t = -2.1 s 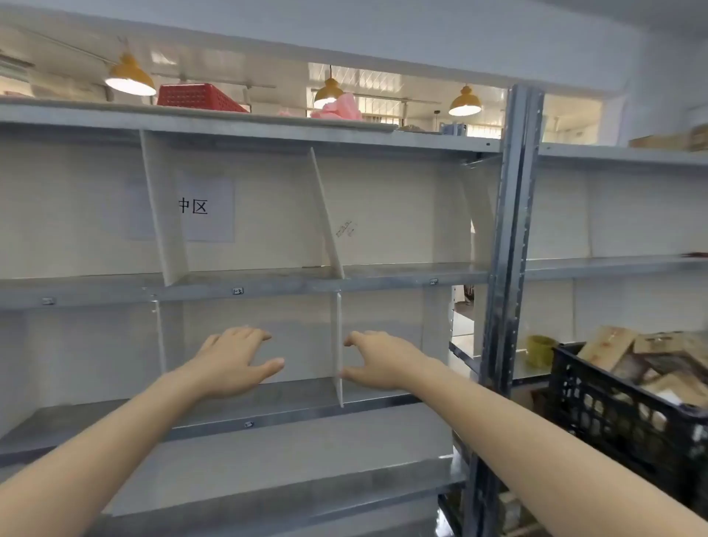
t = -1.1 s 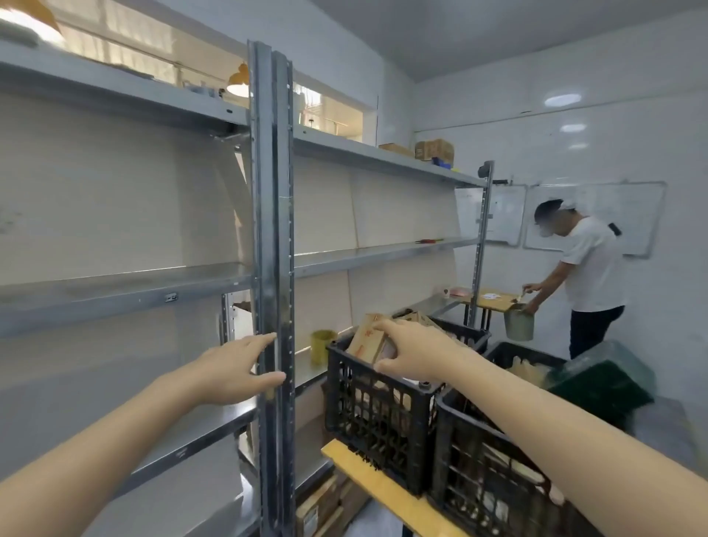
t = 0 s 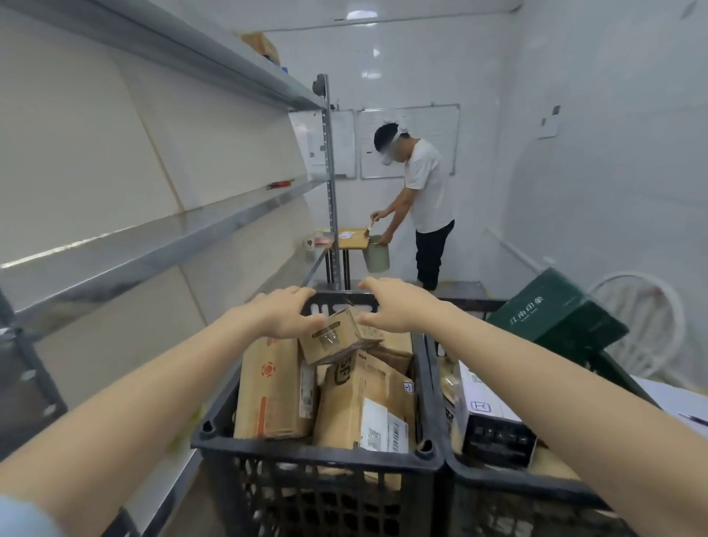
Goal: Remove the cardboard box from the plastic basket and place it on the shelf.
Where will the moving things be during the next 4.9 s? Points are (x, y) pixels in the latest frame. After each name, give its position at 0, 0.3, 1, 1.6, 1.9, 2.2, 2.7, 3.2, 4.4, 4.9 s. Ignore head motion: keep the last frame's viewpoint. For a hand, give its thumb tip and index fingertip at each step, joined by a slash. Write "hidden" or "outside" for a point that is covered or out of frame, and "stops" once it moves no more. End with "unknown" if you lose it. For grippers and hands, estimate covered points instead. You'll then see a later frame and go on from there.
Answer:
small cardboard box with 1-1 sticker: (337, 337) (336, 339) (340, 339) (342, 341) (336, 335) (319, 340) (320, 343) (322, 337) (328, 337) (347, 316)
left hand: (328, 314)/(313, 286) (333, 309)/(319, 294) (345, 359)/(328, 309) (338, 365)/(347, 290) (345, 355)/(349, 282) (333, 337)/(330, 295) (317, 311)/(333, 295) (305, 310)/(322, 297) (329, 345)/(319, 279) (334, 316)/(316, 264)
right hand: (356, 314)/(358, 280) (338, 316)/(342, 289) (342, 357)/(350, 314) (333, 353)/(358, 301) (328, 336)/(362, 282) (340, 320)/(352, 275) (328, 348)/(353, 314) (326, 335)/(343, 326) (321, 332)/(327, 293) (335, 307)/(359, 278)

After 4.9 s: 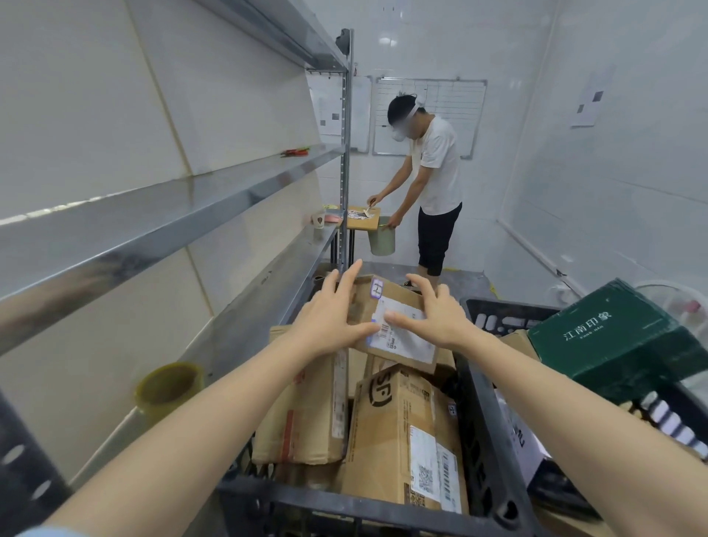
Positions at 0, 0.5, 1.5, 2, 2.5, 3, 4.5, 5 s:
small cardboard box with 1-1 sticker: (393, 323) (409, 322) (413, 299) (411, 293) (385, 286) (388, 375) hidden hidden
left hand: (380, 324)/(360, 258) (415, 340)/(391, 280) (426, 320)/(389, 269) (418, 327)/(392, 257) (388, 330)/(365, 237) (401, 443)/(354, 297) unknown
right hand: (382, 313)/(404, 276) (422, 323)/(429, 277) (436, 302)/(452, 262) (430, 314)/(441, 263) (414, 326)/(430, 250) (456, 415)/(448, 290) unknown

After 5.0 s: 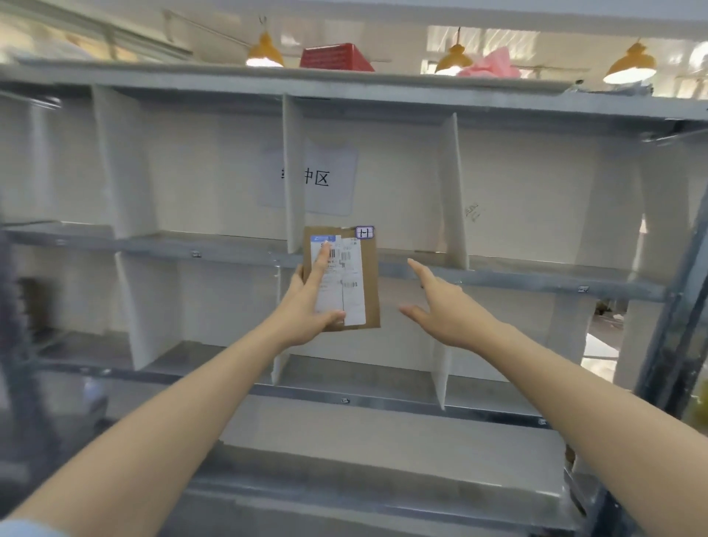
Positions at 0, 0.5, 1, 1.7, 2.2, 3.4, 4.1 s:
small cardboard box with 1-1 sticker: (342, 278) (202, 251) (89, 247) (17, 205) (15, 192) (59, 198) (43, 197)
left hand: (342, 310)/(327, 240) (204, 283)/(184, 213) (95, 276)/(68, 213) (25, 229)/outside (19, 214)/outside (60, 216)/(44, 179) (39, 211)/(21, 178)
right hand: (400, 303)/(410, 254) (244, 271)/(261, 225) (129, 264)/(148, 231) (63, 232)/(71, 208) (46, 216)/(66, 194) (72, 216)/(83, 199) (60, 213)/(75, 195)

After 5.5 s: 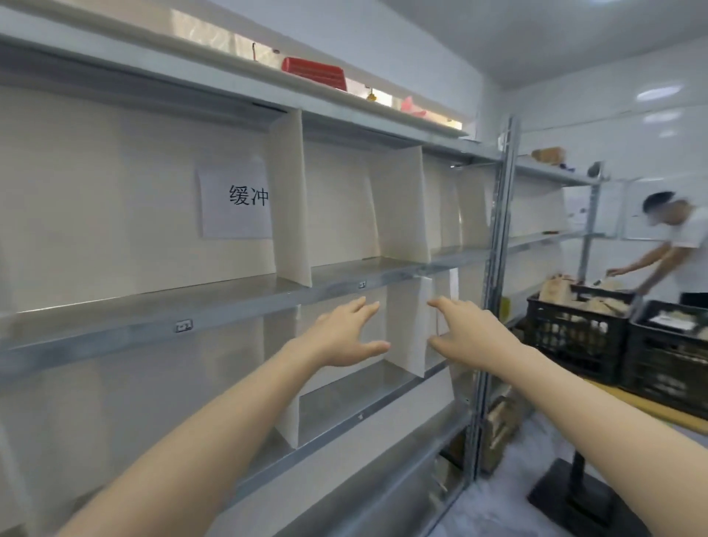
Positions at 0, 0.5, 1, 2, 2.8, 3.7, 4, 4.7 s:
left hand: (390, 342)/(380, 297) (525, 320)/(515, 294) (553, 282)/(550, 264) (566, 277)/(560, 265) (569, 295)/(573, 286) (571, 292)/(571, 279) (570, 292)/(569, 277) (563, 289)/(560, 271)
right hand: (428, 335)/(427, 294) (552, 327)/(549, 299) (588, 292)/(592, 274) (598, 277)/(599, 266) (581, 285)/(581, 276) stops

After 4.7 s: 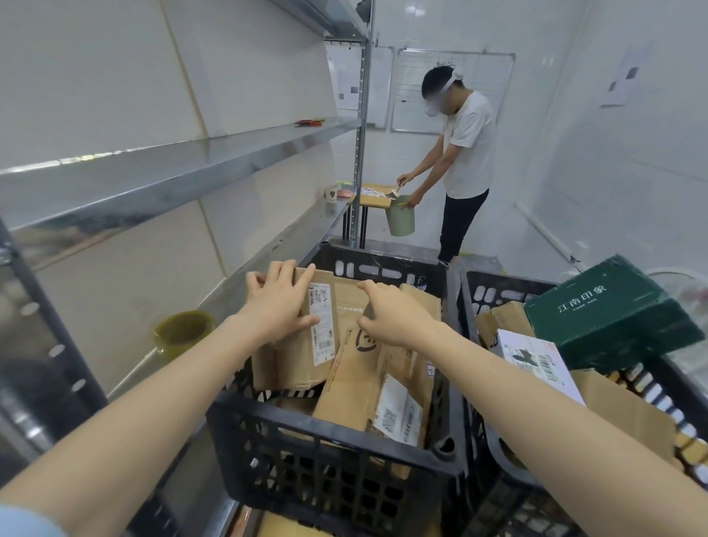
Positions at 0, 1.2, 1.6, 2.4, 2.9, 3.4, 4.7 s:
cardboard box with red print and 2-1 sticker: (295, 335) (283, 348) (291, 353) (291, 351) (286, 325) (276, 299) (262, 266)
left hand: (324, 313)/(312, 255) (320, 308)/(322, 266) (336, 293)/(325, 265) (366, 264)/(349, 268) (358, 238)/(346, 238) (288, 283)/(257, 252) (273, 311)/(239, 220)
right hand: (360, 315)/(356, 278) (380, 348)/(385, 311) (378, 337)/(385, 297) (283, 370)/(332, 309) (292, 351)/(335, 279) (298, 323)/(324, 251) (270, 296)/(301, 229)

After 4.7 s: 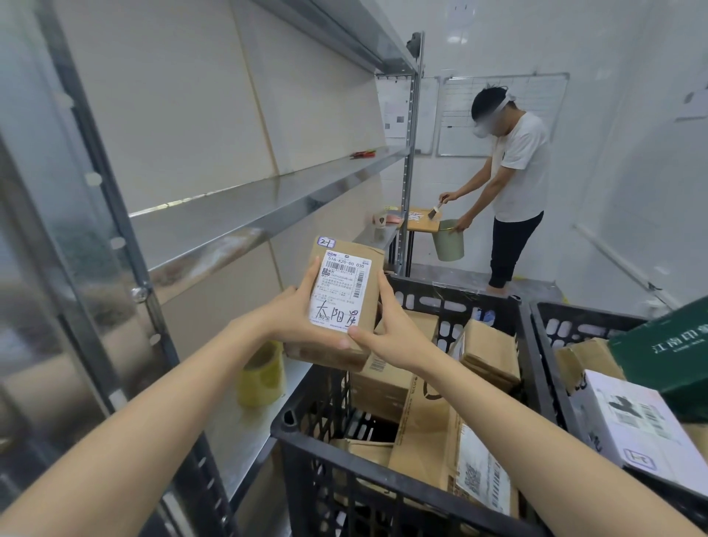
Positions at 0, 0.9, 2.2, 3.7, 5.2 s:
cardboard box with red print and 2-1 sticker: (337, 299) (344, 265) (374, 310) hidden hidden
left hand: (351, 345)/(316, 254) (361, 328)/(313, 219) (425, 409)/(276, 240) unknown
right hand: (346, 329)/(375, 263) (355, 319)/(384, 226) (421, 359)/(422, 239) unknown

